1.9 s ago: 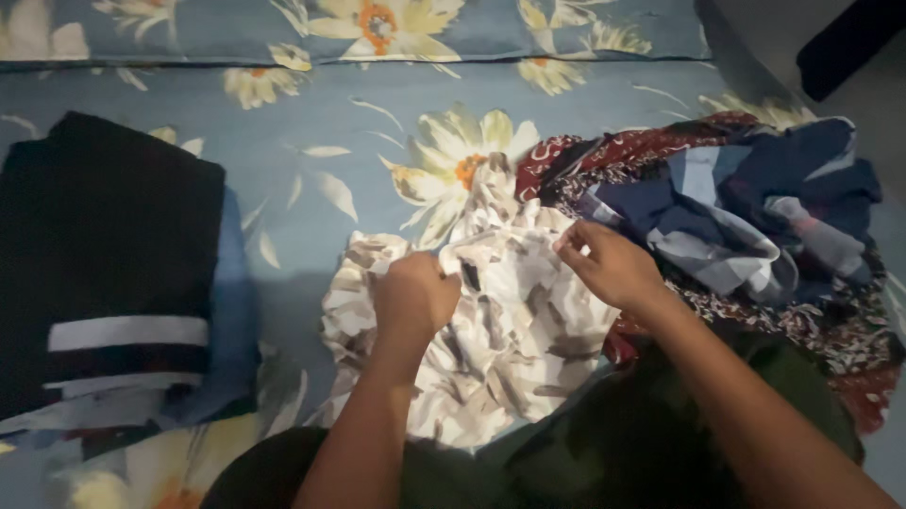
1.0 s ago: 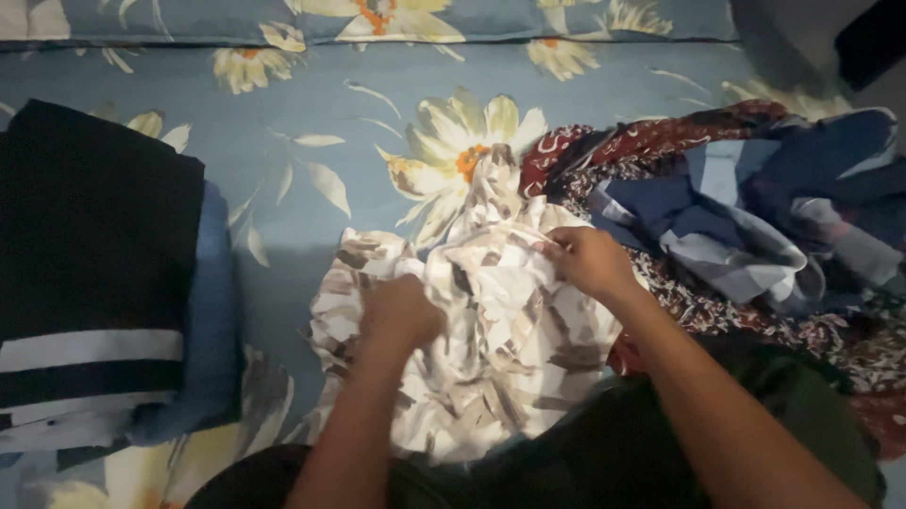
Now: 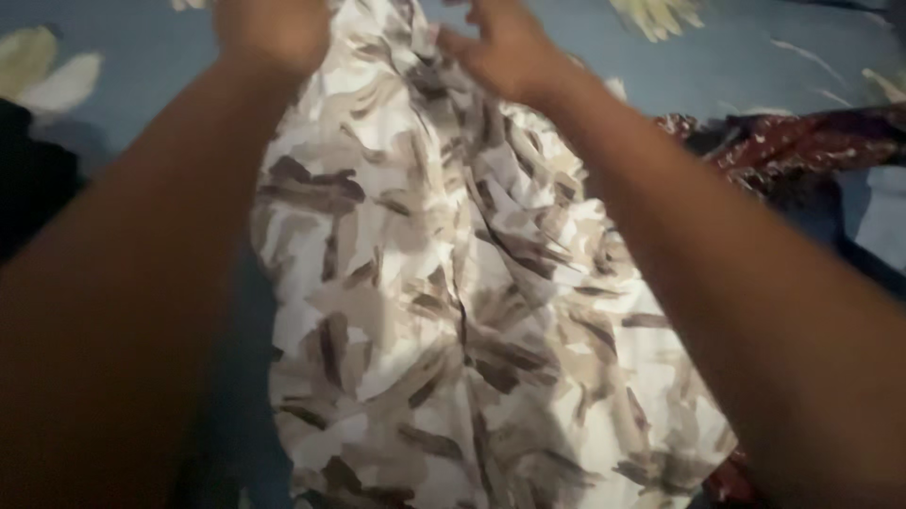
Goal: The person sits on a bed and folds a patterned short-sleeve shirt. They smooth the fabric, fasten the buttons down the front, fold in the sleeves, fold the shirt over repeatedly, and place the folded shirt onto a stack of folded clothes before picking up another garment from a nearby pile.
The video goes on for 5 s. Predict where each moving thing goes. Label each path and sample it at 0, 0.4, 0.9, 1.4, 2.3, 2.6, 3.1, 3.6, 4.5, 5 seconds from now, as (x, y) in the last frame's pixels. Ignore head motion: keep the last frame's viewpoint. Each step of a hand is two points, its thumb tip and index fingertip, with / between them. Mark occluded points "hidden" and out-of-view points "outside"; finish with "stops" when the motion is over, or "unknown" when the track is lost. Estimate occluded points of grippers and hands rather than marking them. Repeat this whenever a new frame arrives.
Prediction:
white and brown patterned short-sleeve shirt: (453, 283) (475, 294) (477, 292) (473, 295) (466, 302) (471, 291) (472, 296) (473, 283) (476, 294) (487, 280)
left hand: outside (341, 185)/(318, 173) (305, 143)/(270, 155) (305, 145)/(244, 102) (348, 173)/(325, 128) (439, 242)/(448, 185) (595, 481)/(600, 444) (562, 407)/(573, 384) (629, 463)/(628, 432) (622, 447)/(615, 421)
right hand: (441, 26)/outside (442, 193)/(420, 143) (418, 237)/(414, 178) (403, 251)/(414, 184) (452, 290)/(446, 226) (544, 450)/(536, 358) (659, 442)/(639, 378) (689, 390)/(673, 369) (693, 358)/(705, 343) (653, 423)/(654, 363)

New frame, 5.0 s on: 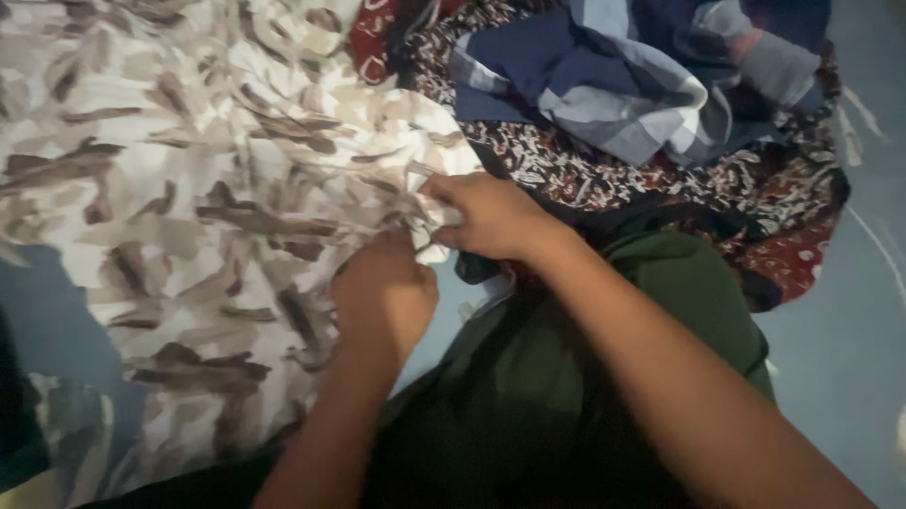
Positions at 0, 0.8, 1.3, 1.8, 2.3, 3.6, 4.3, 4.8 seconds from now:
white and brown patterned short-sleeve shirt: (219, 177) (264, 222) (303, 295) (356, 260) (368, 251) (408, 232) (393, 236) (370, 236)
left hand: (419, 266)/(409, 251) (450, 285)/(415, 236) (420, 299)/(403, 278) (429, 295)/(417, 286) (432, 299)/(426, 290) (459, 293)/(433, 278) (452, 288)/(436, 281) (442, 287)/(435, 289)
right hand: (439, 238)/(425, 192) (431, 241)/(409, 212) (414, 260)/(386, 233) (427, 271)/(391, 234) (422, 272)/(396, 243) (399, 268)/(391, 240) (391, 232)/(385, 211) (415, 223)/(413, 191)

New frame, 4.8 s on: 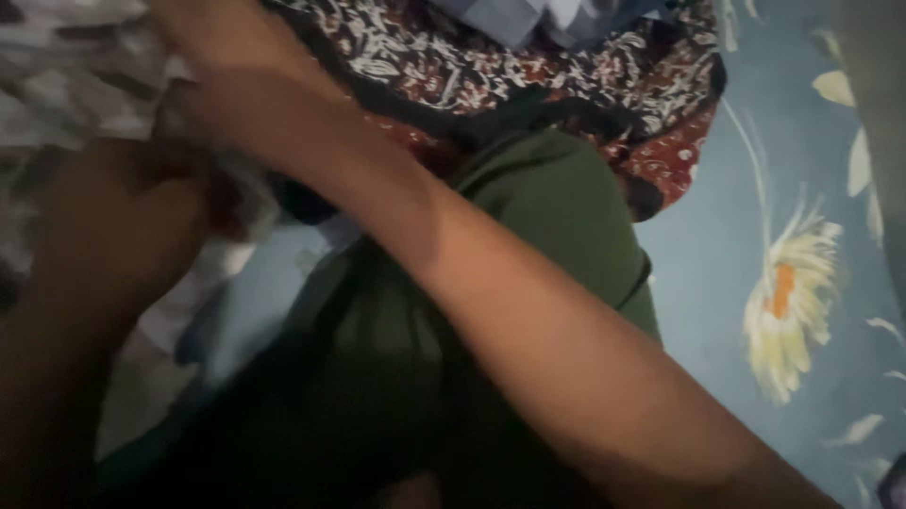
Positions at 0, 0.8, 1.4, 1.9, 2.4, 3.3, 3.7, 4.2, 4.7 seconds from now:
white and brown patterned short-sleeve shirt: (64, 92) (47, 123) outside outside outside outside outside outside outside
left hand: (212, 186)/(216, 187) (198, 200)/(198, 163) (204, 195)/(204, 169) (150, 170)/(156, 147) (229, 211)/(217, 187) (185, 136)/(159, 117) (152, 124)/(159, 132) (206, 152)/(183, 130) (77, 99)/(90, 95)
right hand: (181, 83)/(155, 22) (204, 97)/outside (212, 79)/(186, 12) (264, 18)/outside (269, 36)/(268, 10) (297, 40)/outside (300, 150)/outside (273, 82)/(257, 36) (213, 11)/outside

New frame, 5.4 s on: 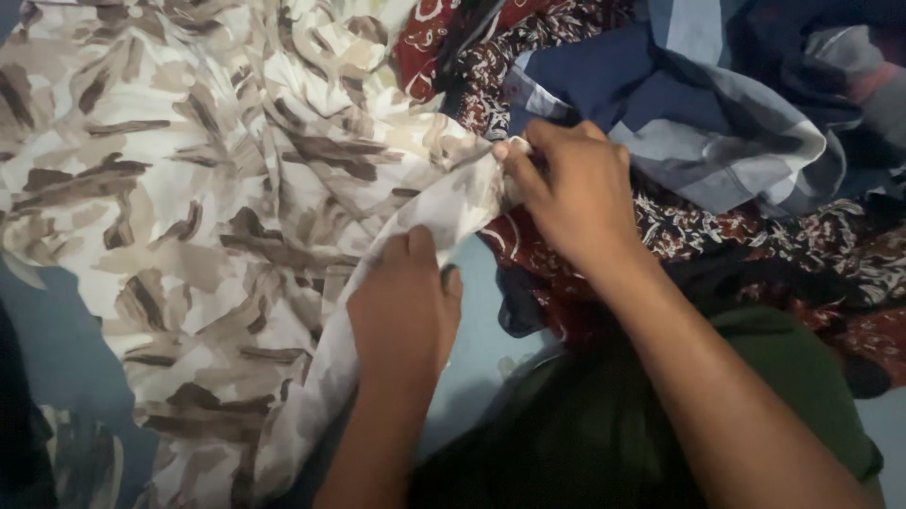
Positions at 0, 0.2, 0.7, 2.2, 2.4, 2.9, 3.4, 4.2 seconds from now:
white and brown patterned short-sleeve shirt: (241, 205) (248, 207) (251, 206) (236, 218) (259, 219) (282, 211) (286, 220) (274, 206)
left hand: (456, 273)/(426, 256) (431, 281)/(414, 263) (450, 305)/(438, 294) (499, 363)/(491, 353) (496, 335)/(478, 304) (569, 368)/(554, 307) (425, 270)/(404, 216) (414, 290)/(389, 229)
right hand: (502, 152)/(533, 162) (533, 167)/(519, 152) (568, 152)/(555, 161) (483, 245)/(488, 186) (477, 256)/(496, 203) (485, 264)/(498, 214) (533, 249)/(524, 205) (636, 199)/(620, 179)

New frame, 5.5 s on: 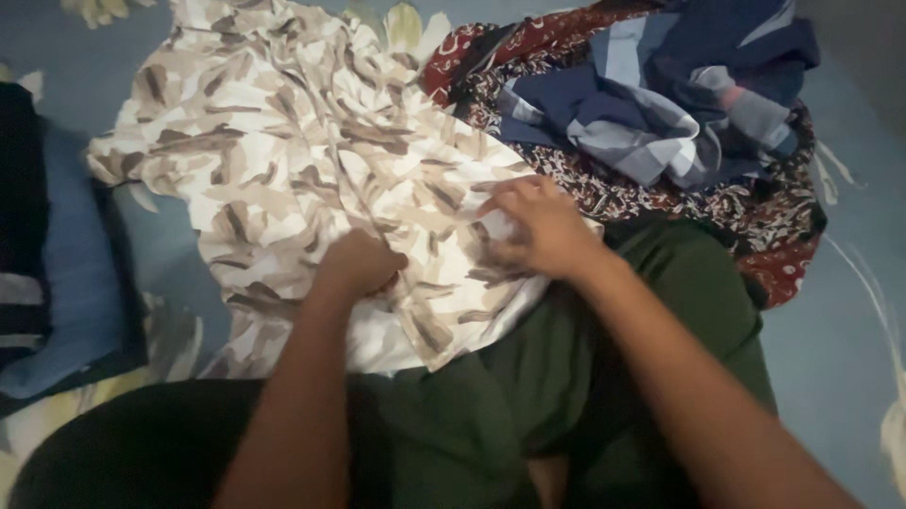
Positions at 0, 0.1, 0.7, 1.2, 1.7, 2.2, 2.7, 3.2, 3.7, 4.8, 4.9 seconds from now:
white and brown patterned short-sleeve shirt: (347, 184) (333, 178) (365, 178) (355, 207) (357, 187) (344, 190) (360, 191) (363, 199) (337, 180) stops
left hand: (398, 263)/(382, 274) (403, 265)/(386, 286) (393, 284)/(393, 303) (382, 300)/(378, 318) (393, 268)/(388, 276) (404, 244)/(408, 265) (410, 246)/(408, 266) (373, 376)/(374, 339) (332, 286)/(337, 284) (382, 311)/(377, 301) (374, 317)/(375, 309)
right hand: (491, 258)/(483, 210) (461, 276)/(447, 227) (394, 278)/(380, 237) (406, 278)/(394, 250) (385, 274)/(388, 238) (413, 294)/(397, 235) (414, 303)/(405, 237) (457, 360)/(427, 320) (437, 287)/(439, 268) (406, 327)/(400, 315) (411, 330)/(407, 322)

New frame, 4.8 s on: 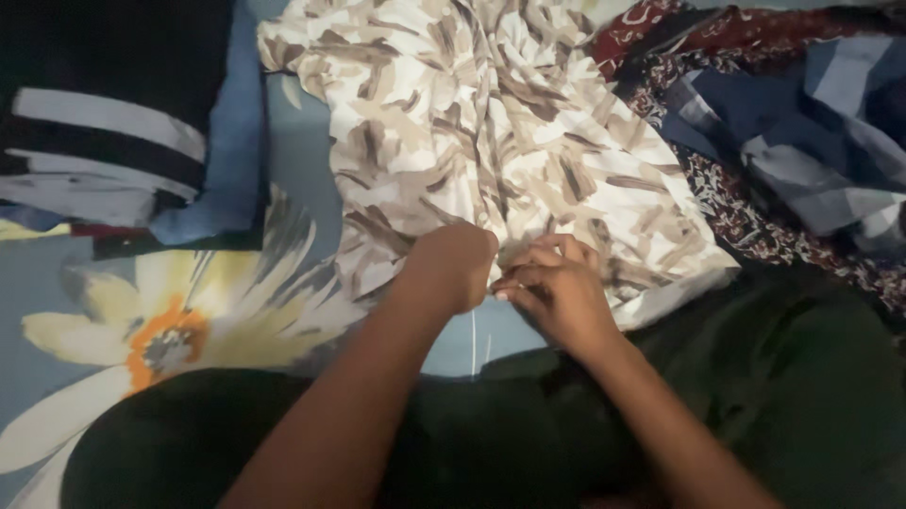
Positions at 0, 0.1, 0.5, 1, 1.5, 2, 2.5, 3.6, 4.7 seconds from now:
white and brown patterned short-sleeve shirt: (488, 134) (486, 131) (486, 141) (492, 160) (484, 152) (485, 150) (467, 159) (472, 151) (489, 156)
left hand: (482, 278)/(478, 266) (474, 281)/(474, 273) (439, 312)/(443, 311) (390, 278)/(381, 258) (373, 268)/(362, 251) (344, 306)/(338, 290) (393, 323)/(395, 310) (518, 319)/(527, 308) (485, 270)/(482, 233)
right hand: (504, 301)/(501, 287) (507, 306)/(507, 296) (507, 362)/(492, 322) (499, 389)/(474, 340) (494, 381)/(474, 341) (504, 375)/(490, 360) (493, 379)/(485, 367) (562, 319)/(540, 287) (531, 318)/(531, 280)

